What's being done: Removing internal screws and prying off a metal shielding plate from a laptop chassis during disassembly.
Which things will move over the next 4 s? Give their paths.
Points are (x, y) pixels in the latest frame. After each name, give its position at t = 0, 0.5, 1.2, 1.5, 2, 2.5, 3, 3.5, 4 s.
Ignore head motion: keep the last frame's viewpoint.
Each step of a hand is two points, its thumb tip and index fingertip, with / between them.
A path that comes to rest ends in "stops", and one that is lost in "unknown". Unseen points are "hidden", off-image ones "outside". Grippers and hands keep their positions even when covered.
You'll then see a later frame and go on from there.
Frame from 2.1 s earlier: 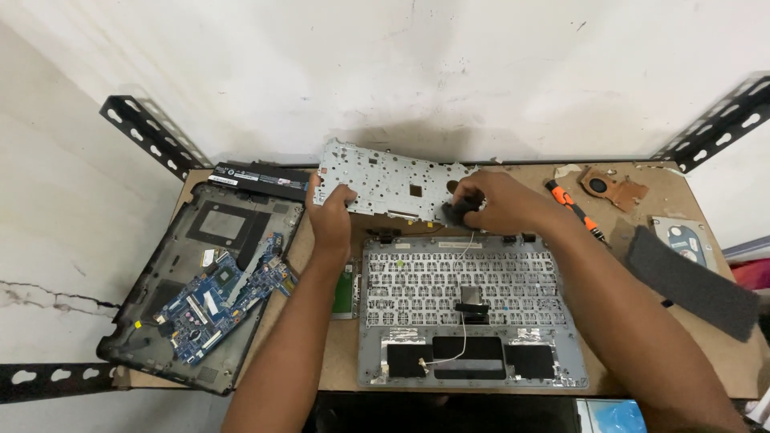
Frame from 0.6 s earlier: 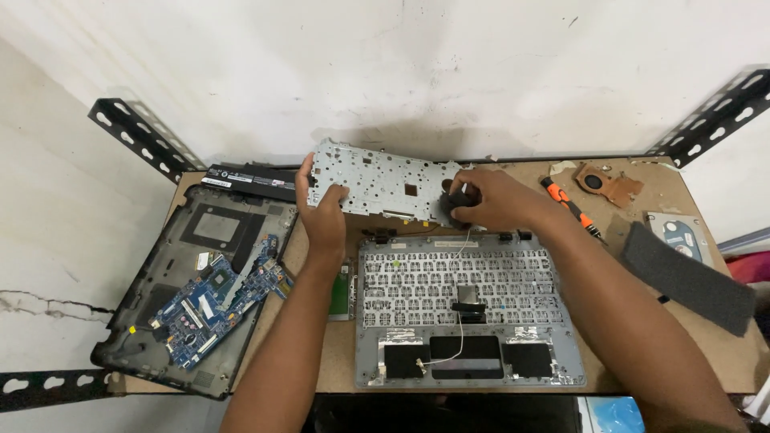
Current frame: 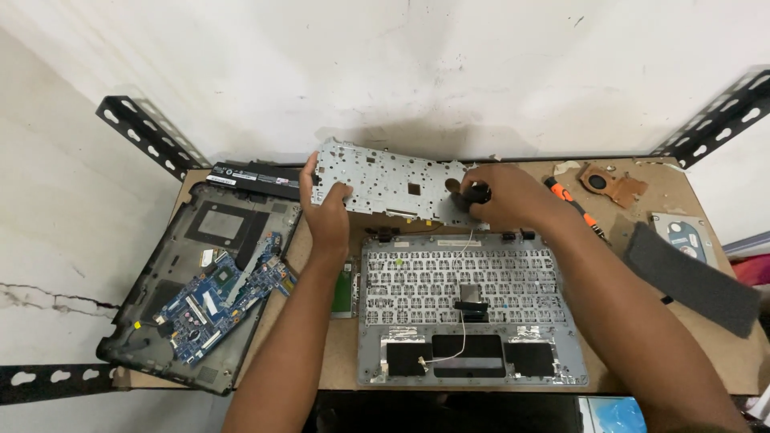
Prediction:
small black brush: (472, 197) (474, 198) (471, 203) (474, 204) (462, 208) (439, 206) (458, 208) (472, 206) (469, 202)
right hand: (474, 207)/(463, 195) (480, 204)/(468, 198) (478, 210)/(463, 205) (481, 212)/(467, 204) (468, 220)/(456, 212) (444, 216)/(438, 200) (459, 222)/(454, 211) (478, 214)/(467, 204) (477, 213)/(465, 203)

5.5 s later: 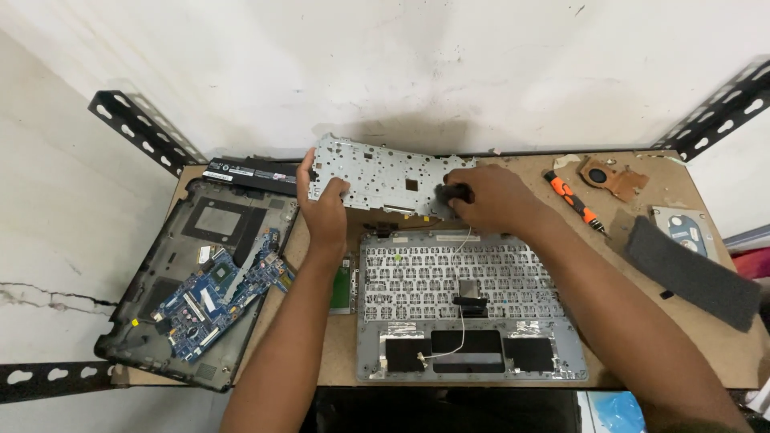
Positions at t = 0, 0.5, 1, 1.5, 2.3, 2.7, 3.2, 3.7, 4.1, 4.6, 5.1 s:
perforated silver metal plate: (395, 180) (395, 180) (396, 178) (401, 181) (419, 189) (423, 189) stops
small black brush: (452, 194) (473, 194) (455, 193) (463, 190) (456, 194) (438, 202) (439, 208) (451, 197) (468, 192) (477, 198) (478, 199)
left hand: (342, 184)/(315, 146) (343, 185)/(316, 146) (346, 183)/(319, 145) (333, 179)/(322, 155) (376, 200)/(349, 180) (377, 202)/(348, 177) (378, 202)/(351, 183) (382, 204)/(355, 189) stops
right hand: (454, 200)/(446, 195) (479, 202)/(470, 196) (457, 205)/(451, 191) (467, 201)/(462, 184) (459, 203)/(449, 184) (446, 211)/(430, 193) (442, 217)/(430, 203) (456, 204)/(450, 193) (477, 198)/(468, 185) (484, 208)/(475, 187) (482, 207)/(474, 187)

